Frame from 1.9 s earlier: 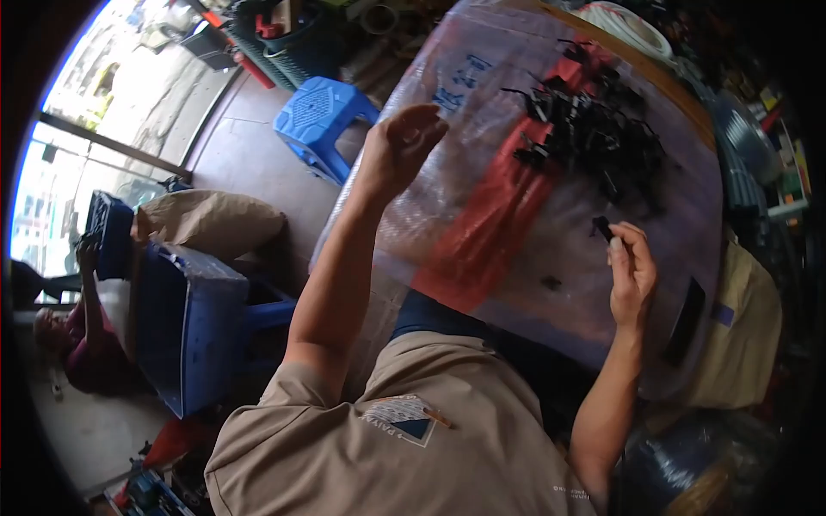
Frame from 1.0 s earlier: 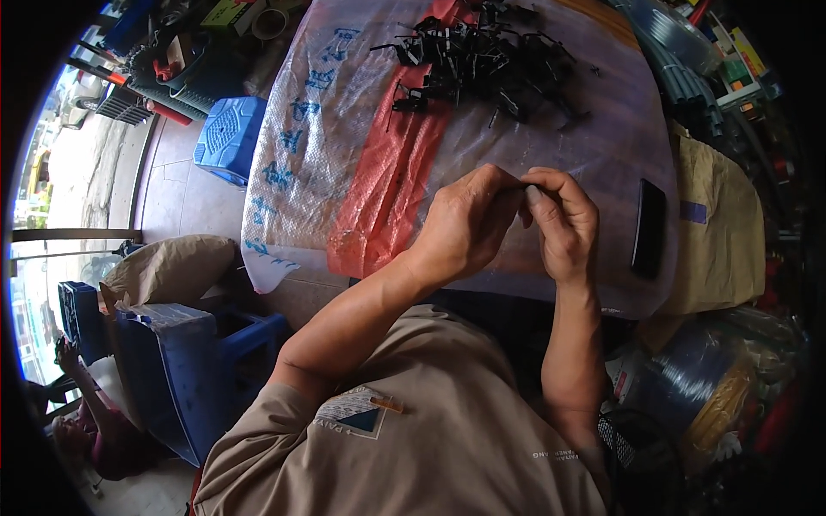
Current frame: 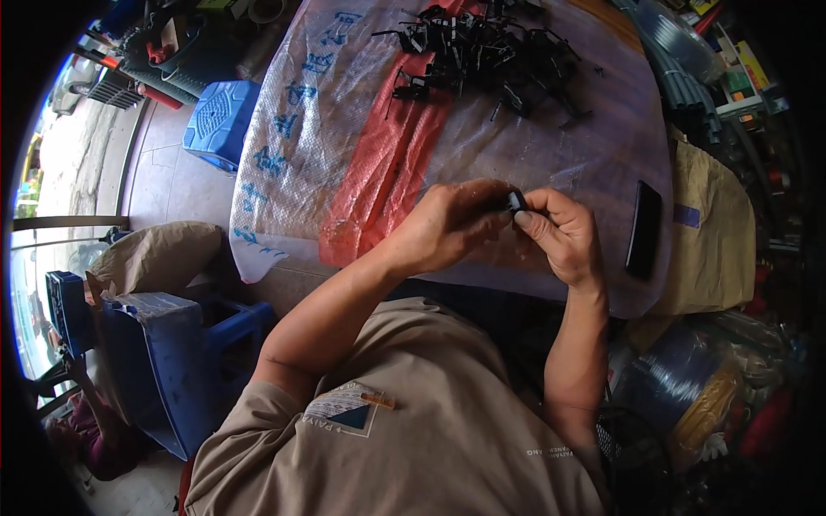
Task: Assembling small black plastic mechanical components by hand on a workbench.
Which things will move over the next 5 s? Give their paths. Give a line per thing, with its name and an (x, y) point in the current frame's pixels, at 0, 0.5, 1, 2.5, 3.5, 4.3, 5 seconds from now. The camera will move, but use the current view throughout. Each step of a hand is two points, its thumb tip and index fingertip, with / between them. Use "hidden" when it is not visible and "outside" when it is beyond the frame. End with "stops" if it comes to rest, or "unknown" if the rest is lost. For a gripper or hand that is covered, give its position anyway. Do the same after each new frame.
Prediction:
small black plastic component: (515, 203) (469, 165) hidden hidden hidden hidden hidden
small black plastic component: hidden hidden (526, 133) (521, 187) (485, 175) hidden hidden
small black plastic component: hidden hidden (480, 147) (480, 147) (480, 147) (509, 177) (523, 187)
left hand: (502, 219)/(509, 197) (470, 168)/(484, 153) (457, 145)/(458, 128) (515, 202)/(509, 197) (472, 184)/(484, 171) (507, 194)/(506, 159) (511, 193)/(515, 187)
right hand: (522, 215)/(516, 212) (509, 150)/(509, 130) (543, 132)/(535, 126) (538, 191)/(522, 175) (503, 187)/(499, 174) (538, 152)/(524, 165) (536, 195)/(526, 179)

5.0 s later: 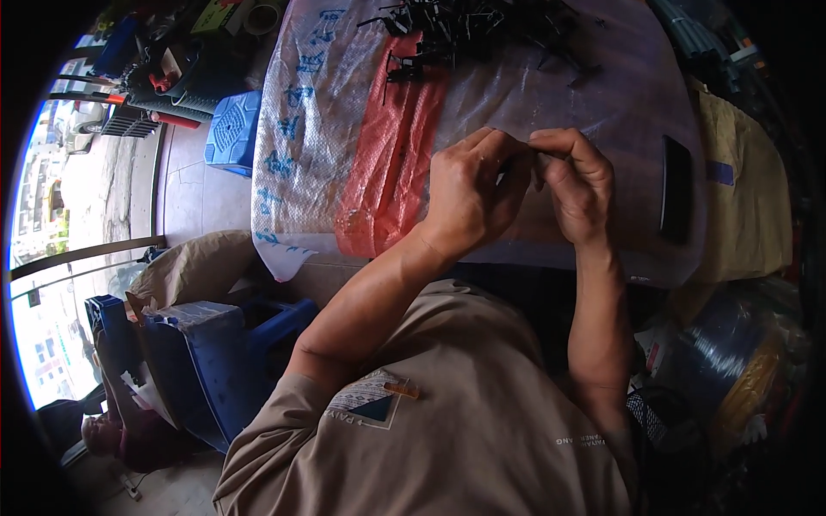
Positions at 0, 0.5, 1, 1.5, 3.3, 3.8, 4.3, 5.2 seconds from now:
small black plastic component: (532, 154) (519, 158) (437, 122) hidden hidden hidden hidden hidden
small black plastic component: hidden hidden hidden (420, 76) (519, 144) (465, 151) (256, 137) hidden
small black plastic component: hidden hidden hidden hidden (406, 83) (406, 83) (429, 93) (475, 113)
left hand: (520, 162)/(523, 155) (512, 172)/(512, 149) (414, 128)/(428, 115) (394, 94)/(396, 77) (514, 165)/(518, 140) (465, 171)/(465, 137) (235, 127)/(242, 107) (415, 126)/(416, 106)
right hand: (547, 160)/(534, 145) (527, 164)/(523, 164) (448, 114)/(451, 114) (461, 99)/(457, 94) (528, 156)/(531, 156) (485, 156)/(483, 156) (442, 93)/(428, 76) (503, 104)/(492, 91)

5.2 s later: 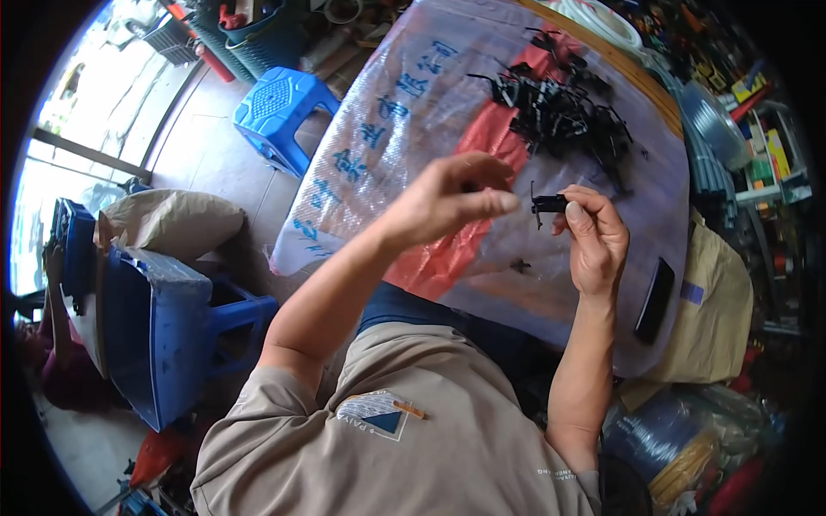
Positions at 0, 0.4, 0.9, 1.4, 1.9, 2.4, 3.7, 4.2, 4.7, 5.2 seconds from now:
small black plastic component: (550, 204) (574, 237) (570, 245) (568, 258) (536, 224) (472, 194) hidden hidden hidden hidden
small black plastic component: hidden hidden hidden hidden hidden (536, 157) (574, 244) (573, 257) (550, 234) (520, 211)
left hand: (513, 198)/(505, 177) (567, 244)/(574, 232) (561, 251)/(563, 247) (564, 266)/(563, 265) (533, 233)/(540, 213) (486, 162)/(493, 161) (564, 246)/(565, 244) (563, 255)/(561, 254) (545, 253)/(538, 238) (514, 221)/(510, 219)
right hand: (575, 208)/(571, 194) (584, 245)/(581, 227) (577, 254)/(576, 245) (574, 266)/(571, 263) (548, 232)/(547, 225) (556, 167)/(550, 160) (581, 255)/(577, 241) (573, 269)/(568, 267) (557, 247)/(551, 247) (532, 220)/(523, 224)

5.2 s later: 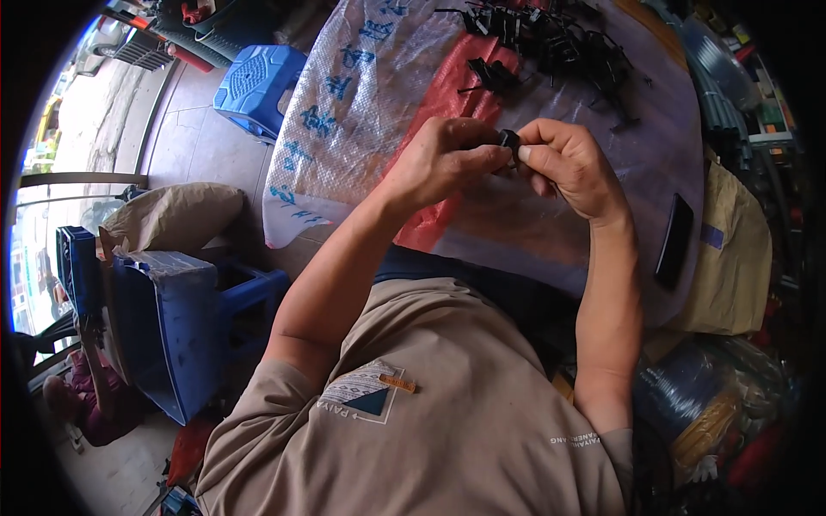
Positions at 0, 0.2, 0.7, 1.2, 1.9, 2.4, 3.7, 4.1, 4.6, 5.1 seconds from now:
small black plastic component: (508, 141) (504, 145) (507, 149) (496, 128) (505, 128) (495, 145) hidden hidden hidden hidden
small black plastic component: hidden hidden hidden hidden hidden hidden (558, 156) (580, 170) (586, 179) (556, 161)
left hand: (503, 152)/(499, 152) (504, 153)/(510, 154) (508, 165)/(514, 141) (478, 123)/(499, 118) (508, 141)/(499, 140) (508, 162)/(502, 146) (550, 148)/(553, 152) (583, 192)/(588, 174) (572, 186)/(584, 175) (549, 163)/(557, 150)
right hand: (524, 150)/(514, 156) (524, 152)/(515, 158) (520, 162)/(519, 168) (520, 125)/(510, 132) (518, 145)/(509, 130) (515, 146)/(511, 149) (574, 163)/(573, 144) (597, 178)/(597, 165) (595, 189)/(592, 178) (566, 200)/(567, 195)

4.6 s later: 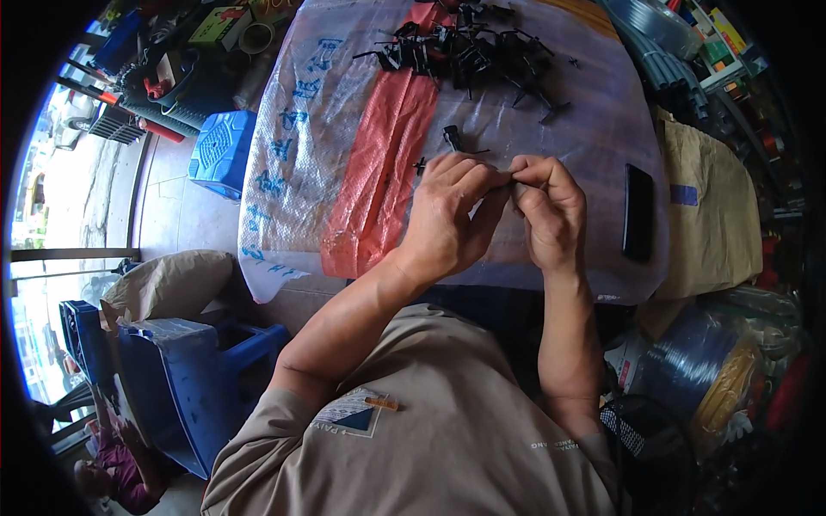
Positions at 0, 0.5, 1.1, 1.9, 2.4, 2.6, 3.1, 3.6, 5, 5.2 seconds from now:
small black plastic component: (510, 179) (480, 171) (460, 192) hidden hidden hidden hidden hidden hidden hidden
small black plastic component: (453, 135) (453, 135) (453, 135) (506, 161) (508, 178) (509, 184) (489, 149) (506, 177) hidden hidden
left hand: (497, 190)/(505, 176) (471, 175)/(482, 160) (454, 204)/(462, 184) (489, 177)/(491, 171) (507, 199)/(507, 186) (503, 200)/(503, 185) (478, 158)/(485, 152) (505, 178)/(504, 173) (486, 135)/(485, 141) (480, 143)/(486, 143)
right hand: (522, 186)/(518, 176) (499, 205)/(501, 200) (479, 196)/(477, 192) (516, 160)/(517, 161) (519, 187)/(513, 191) (518, 198)/(514, 199) (510, 189)/(515, 175) (523, 182)/(518, 176) (506, 158)/(499, 146) (515, 151)/(509, 152)

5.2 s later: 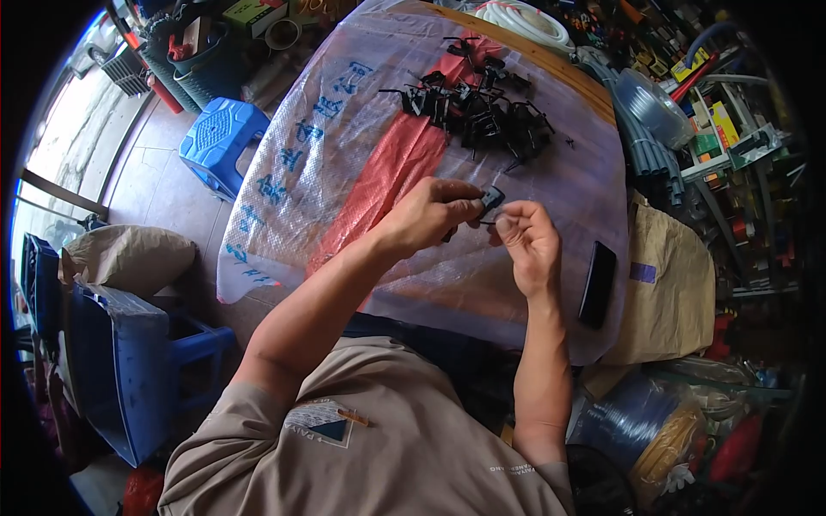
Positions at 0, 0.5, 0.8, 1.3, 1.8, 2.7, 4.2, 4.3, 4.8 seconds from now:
small black plastic component: hidden hidden hidden hidden hidden (452, 166) (485, 161) (486, 160) (498, 161)
left hand: (477, 204)/(481, 204) (489, 226)/(493, 213) (488, 224)/(490, 214) (488, 213)/(494, 191) (477, 199)/(480, 219) (443, 164)/(449, 164) (474, 156)/(470, 159) (475, 159)/(471, 159) (491, 169)/(494, 161)
right hand: (506, 217)/(499, 216) (500, 223)/(493, 227) (501, 224)/(495, 227) (501, 216)/(505, 213) (499, 218)/(503, 199) (469, 173)/(466, 169) (504, 157)/(493, 154) (500, 161)/(492, 156) (503, 168)/(497, 159)

